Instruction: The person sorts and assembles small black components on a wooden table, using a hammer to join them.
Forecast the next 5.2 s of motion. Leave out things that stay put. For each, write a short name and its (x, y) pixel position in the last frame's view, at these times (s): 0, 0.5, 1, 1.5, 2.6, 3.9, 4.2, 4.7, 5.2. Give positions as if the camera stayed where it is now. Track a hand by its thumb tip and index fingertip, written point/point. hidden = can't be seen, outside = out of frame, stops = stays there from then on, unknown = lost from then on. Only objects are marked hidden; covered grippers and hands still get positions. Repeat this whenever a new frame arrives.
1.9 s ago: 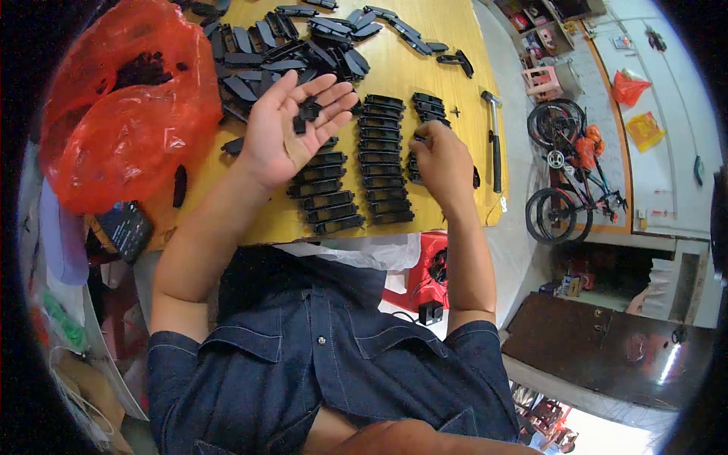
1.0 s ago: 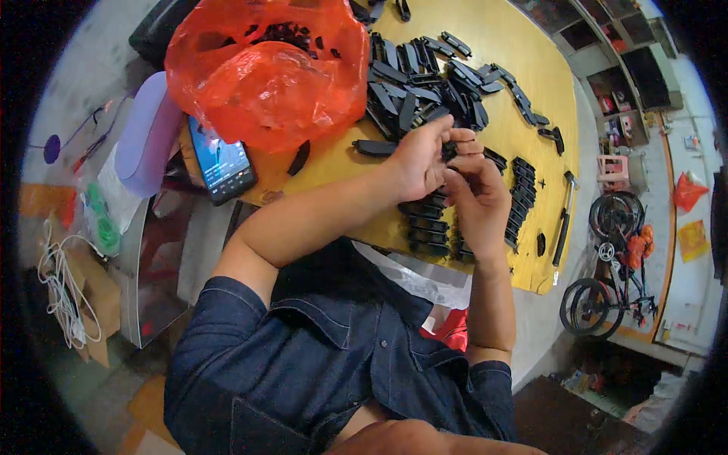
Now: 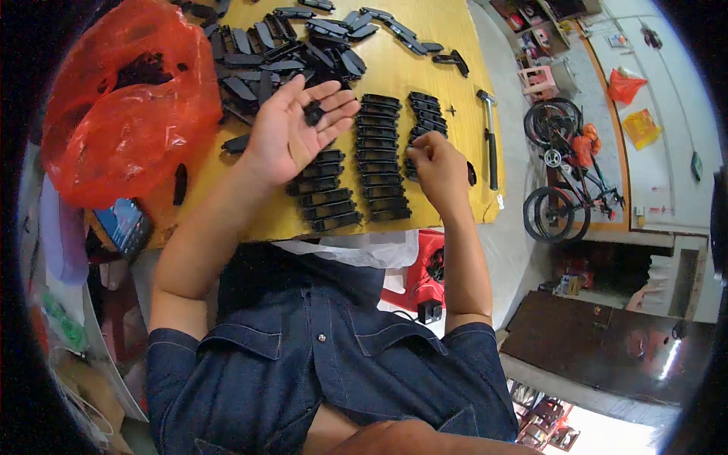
handful of small black plastic pieces: (313, 113) (330, 107) (315, 109) (306, 111) (305, 105) hidden hidden hidden hidden
small black plastic piece: hidden hidden hidden hidden (305, 105) (345, 84) (348, 99) (375, 101) (368, 98)
left hand: (298, 74)/(334, 83) (314, 77)/(353, 87) (303, 77)/(333, 84) (296, 77)/(327, 85) (298, 82)/(326, 84) (298, 74)/(335, 82) (325, 88)/(340, 89) (317, 84)/(329, 83) (317, 82)/(328, 83)
right hand: (412, 152)/(418, 146) (330, 133)/(331, 119) (429, 164)/(427, 158) (418, 172)/(418, 166) (380, 89)/(381, 87) (350, 92)/(346, 84) (353, 104)/(355, 100) (374, 103)/(378, 102) (371, 101)/(379, 98)

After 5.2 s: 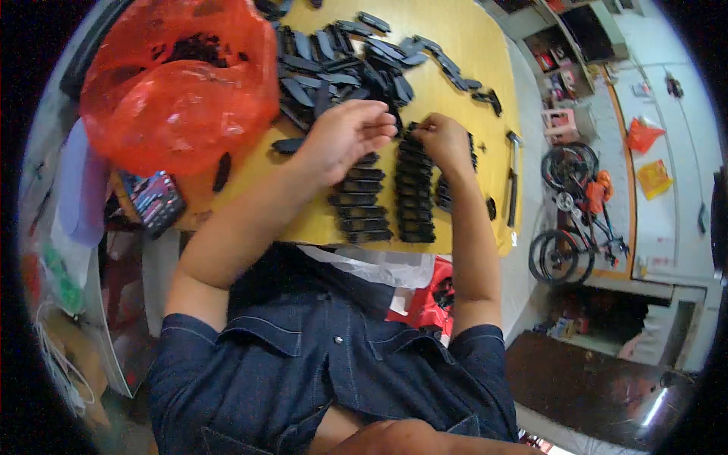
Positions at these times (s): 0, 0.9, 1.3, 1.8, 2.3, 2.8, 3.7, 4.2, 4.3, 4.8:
handful of small black plastic pieces: hidden hidden (254, 9) (276, 174) (311, 219) (338, 260) (357, 205) (381, 167) (386, 160) (383, 133)
left hand: (378, 105)/(387, 108) (258, 234)/(270, 227) (273, 187)/(289, 184) (267, 143)/(284, 138) (292, 185)/(310, 188) (324, 226)/(356, 232) (353, 172)/(377, 177) (383, 135)/(408, 142) (388, 129)/(413, 135) (382, 102)/(405, 111)
right hand: (417, 131)/(424, 129) (195, 61)/(203, 51) (232, 27)/(238, 21) (284, 196)/(270, 167) (332, 238)/(333, 221) (348, 306)/(353, 288) (372, 248)/(383, 242) (391, 192)/(401, 183) (395, 182)/(406, 176) (424, 153)/(421, 140)

